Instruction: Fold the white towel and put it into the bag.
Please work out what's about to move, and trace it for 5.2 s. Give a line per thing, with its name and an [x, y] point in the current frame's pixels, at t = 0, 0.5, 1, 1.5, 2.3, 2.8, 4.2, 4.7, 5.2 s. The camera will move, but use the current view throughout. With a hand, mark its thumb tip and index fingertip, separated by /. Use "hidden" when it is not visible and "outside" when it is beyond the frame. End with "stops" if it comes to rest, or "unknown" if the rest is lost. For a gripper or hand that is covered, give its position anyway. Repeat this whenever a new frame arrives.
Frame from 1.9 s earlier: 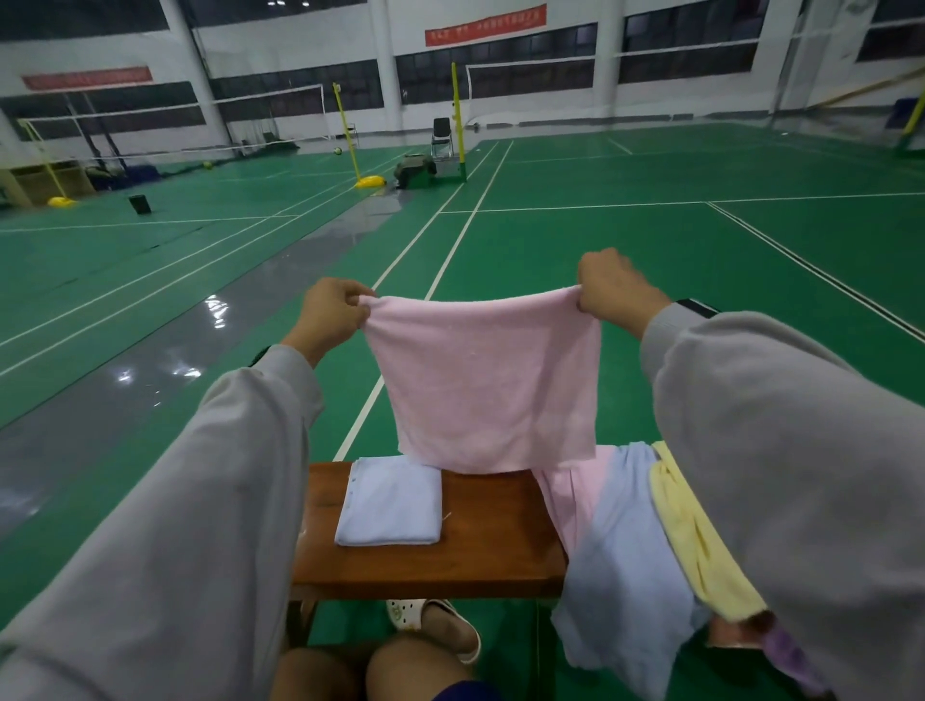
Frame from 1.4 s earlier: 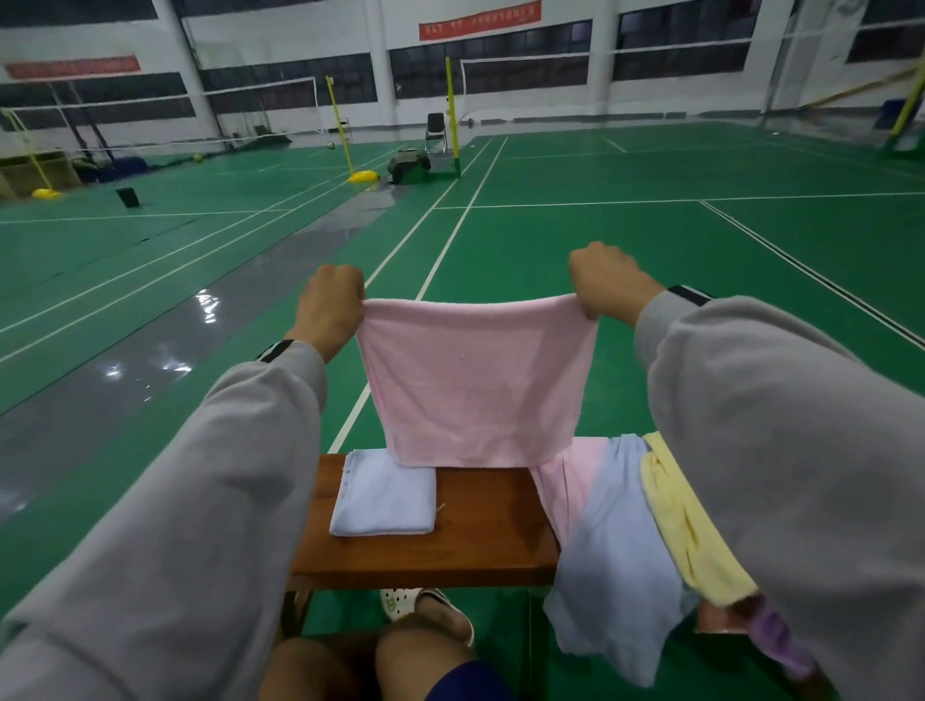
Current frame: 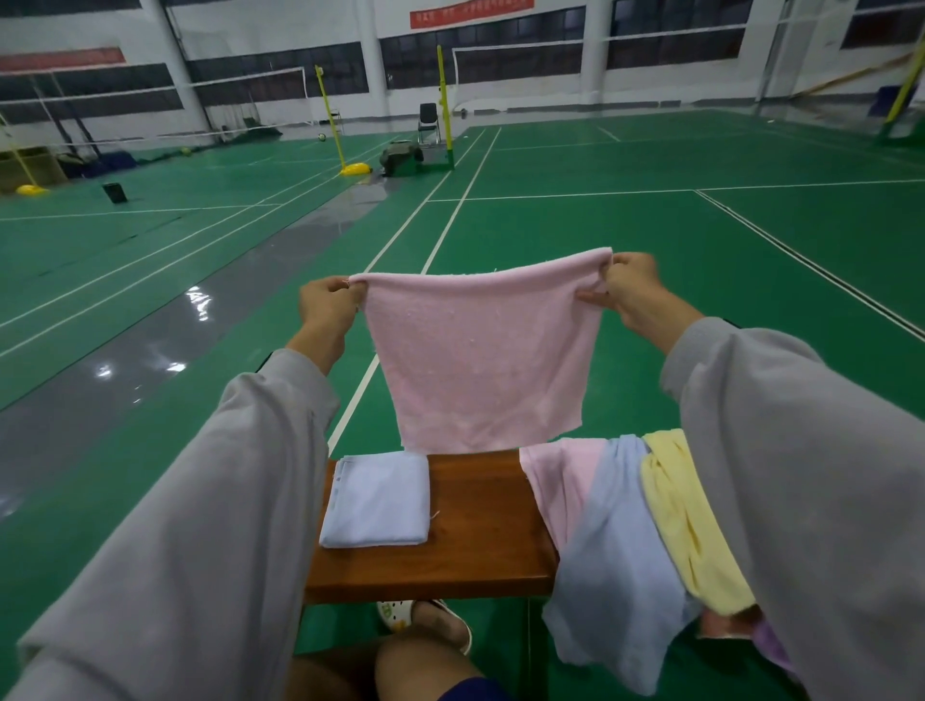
pink towel: [483, 356] [488, 356] [480, 336] [494, 425] [506, 530] [501, 512] [451, 533] [457, 519] [394, 448]
left hand: [362, 287]/[364, 284] [372, 285]/[371, 287] [364, 260]/[361, 265] [369, 355]/[363, 362] [399, 498]/[389, 504] [399, 457]/[390, 466] [415, 483]/[415, 510] [448, 502]/[425, 503] [360, 447]/[365, 433]
right hand: [592, 282]/[587, 276] [593, 265]/[592, 274] [600, 247]/[596, 247] [619, 380]/[609, 383] [615, 496]/[617, 510] [600, 458]/[601, 465] [414, 490]/[430, 493] [461, 500]/[471, 503] [403, 431]/[432, 432]

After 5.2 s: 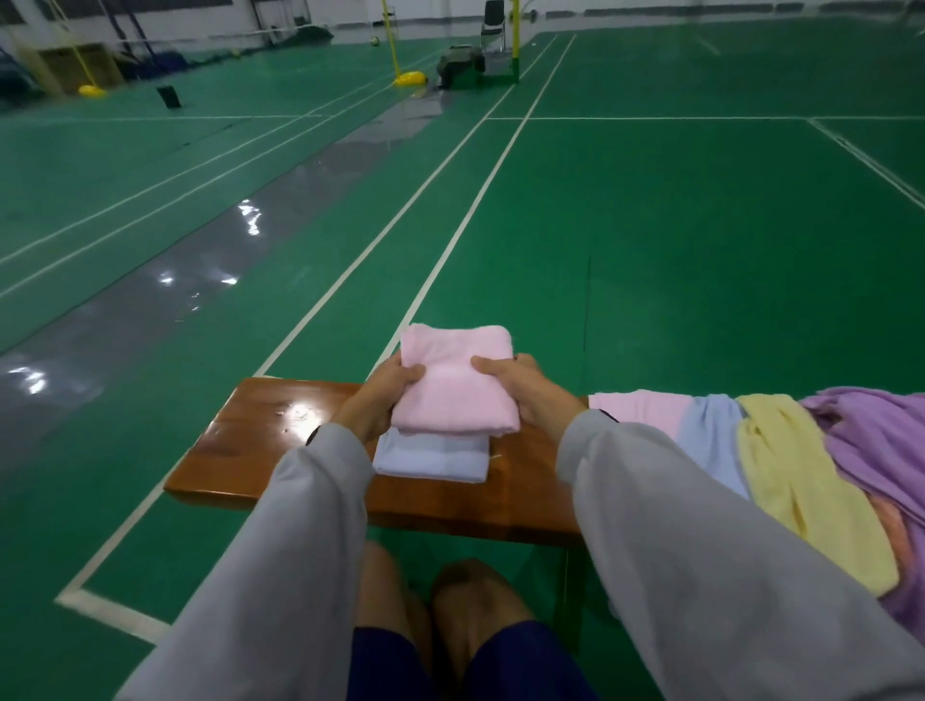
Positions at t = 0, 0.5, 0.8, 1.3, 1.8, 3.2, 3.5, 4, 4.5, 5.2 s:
pink towel: [455, 380] [433, 411] [438, 424] [446, 436] stops
pink towel: [640, 411] [640, 411] [640, 411] [640, 411] [657, 427] [619, 376] [603, 374] [596, 396] [608, 376] [587, 362]
left hand: [422, 375]/[426, 361] [397, 406]/[394, 388] [397, 432]/[392, 409] [529, 411]/[529, 402] [621, 449]/[613, 468] [550, 276]/[547, 286] [544, 288]/[530, 298] [512, 272]/[514, 281] [491, 261]/[479, 277] [474, 260]/[468, 261]
right hand: [472, 363]/[500, 367] [466, 409]/[472, 401] [464, 427]/[486, 423] [537, 406]/[552, 403] [648, 458]/[632, 444] [682, 285]/[685, 291] [734, 272]/[719, 273] [692, 310]/[693, 311] [691, 303]/[691, 299] [684, 282]/[693, 266]

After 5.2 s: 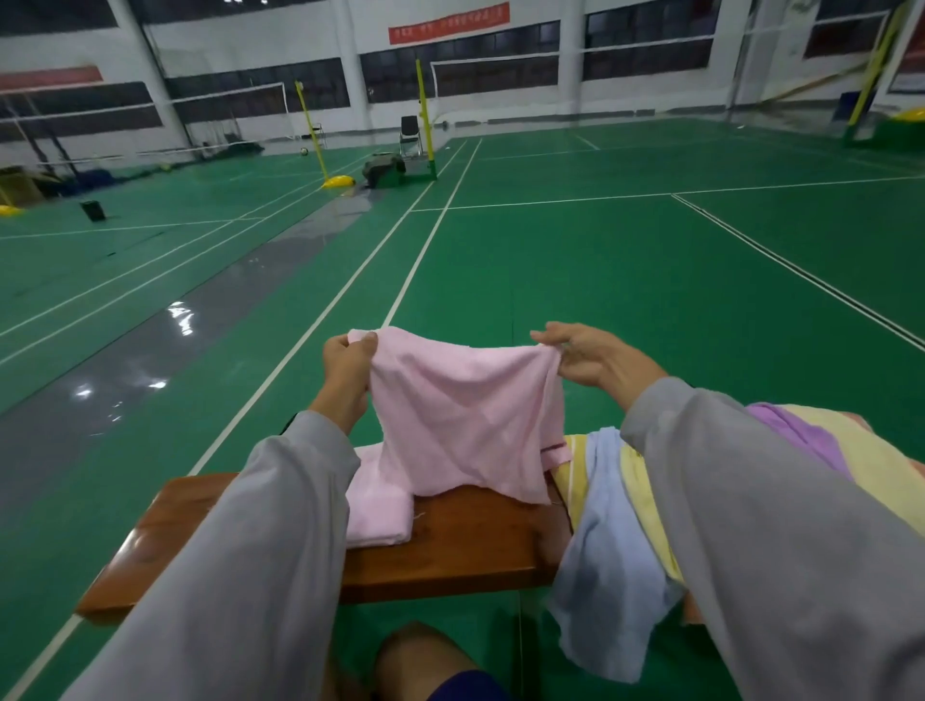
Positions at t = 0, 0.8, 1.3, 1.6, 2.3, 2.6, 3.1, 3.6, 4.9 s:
pink towel: [468, 412] [480, 417] [492, 407] [494, 405] [515, 361] [517, 366] [514, 375] [492, 406] [521, 528]
left hand: [372, 341]/[368, 343] [361, 355]/[367, 356] [370, 339]/[378, 332] [358, 328]/[368, 332] [397, 286]/[394, 291] [384, 285]/[379, 280] [376, 308]/[375, 289] [370, 336]/[370, 332] [403, 513]/[405, 497]
right hand: [535, 340]/[540, 327] [566, 363]/[560, 353] [630, 318]/[616, 324] [636, 318]/[620, 319] [628, 252]/[634, 267] [648, 276]/[639, 275] [657, 301]/[651, 282] [612, 308]/[604, 305] [611, 478]/[613, 481]

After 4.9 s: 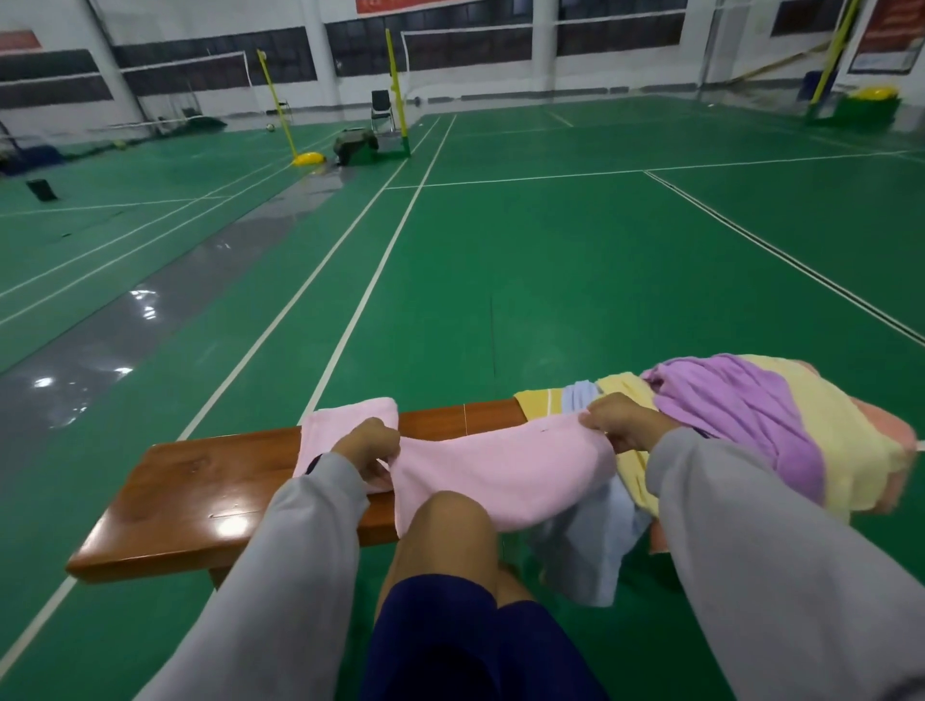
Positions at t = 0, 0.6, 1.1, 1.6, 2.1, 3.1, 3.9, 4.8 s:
pink towel: [340, 431] [340, 431] [340, 431] [340, 431] [340, 431] [340, 431] [312, 486] outside
pink towel: [502, 468] [498, 468] [499, 463] [504, 442] [466, 457] [368, 387] [323, 452] [3, 663]
folded bluish-white towel: hidden hidden hidden hidden hidden hidden [328, 507] outside
left hand: [389, 459]/[391, 446] [408, 442]/[408, 443] [440, 454]/[420, 440] [426, 431]/[422, 428] [423, 398]/[436, 435] [342, 379]/[319, 369] [311, 439]/[315, 458] outside
right hand: [585, 420]/[586, 423] [558, 408]/[575, 408] [561, 431]/[587, 415] [561, 381]/[578, 382] [439, 411]/[449, 418] [386, 371]/[400, 372] [327, 435]/[343, 462] [12, 648]/[52, 641]

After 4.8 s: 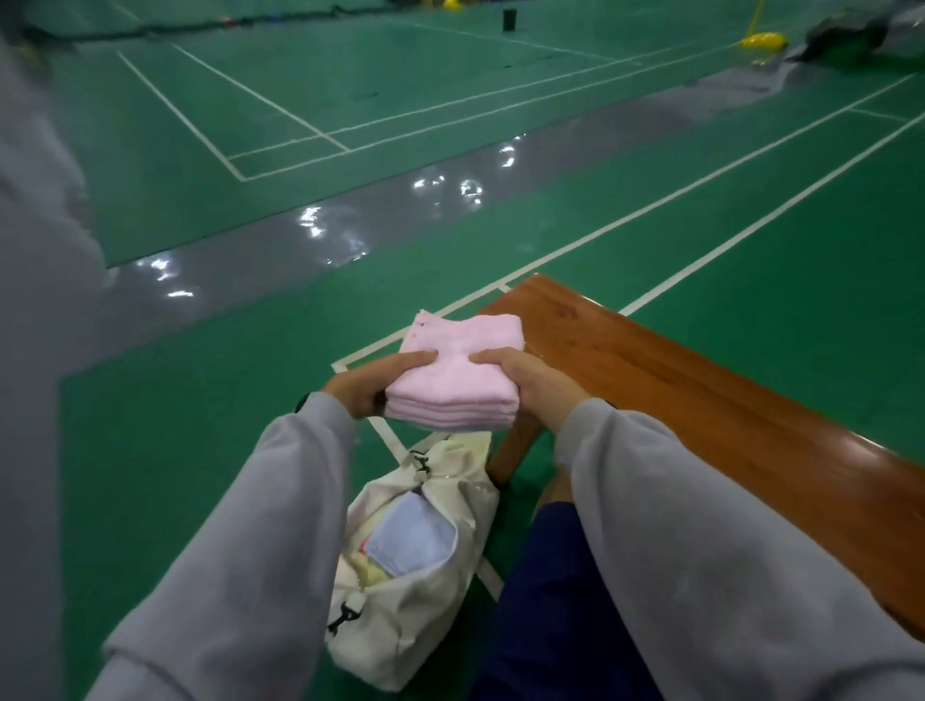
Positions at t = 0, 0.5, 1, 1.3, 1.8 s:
pink towel: [451, 415] [422, 470] [409, 487] hidden hidden
pink towel: [457, 364] [415, 425] [402, 442] [396, 475] [377, 507]
left hand: [442, 353]/[441, 372] [407, 417]/[408, 423] [387, 439]/[386, 436] [383, 481]/[379, 475] [365, 514]/[355, 505]
right hand: [468, 360]/[480, 372] [419, 415]/[432, 417] [406, 433]/[418, 434] [397, 465]/[407, 462] [385, 490]/[400, 491]

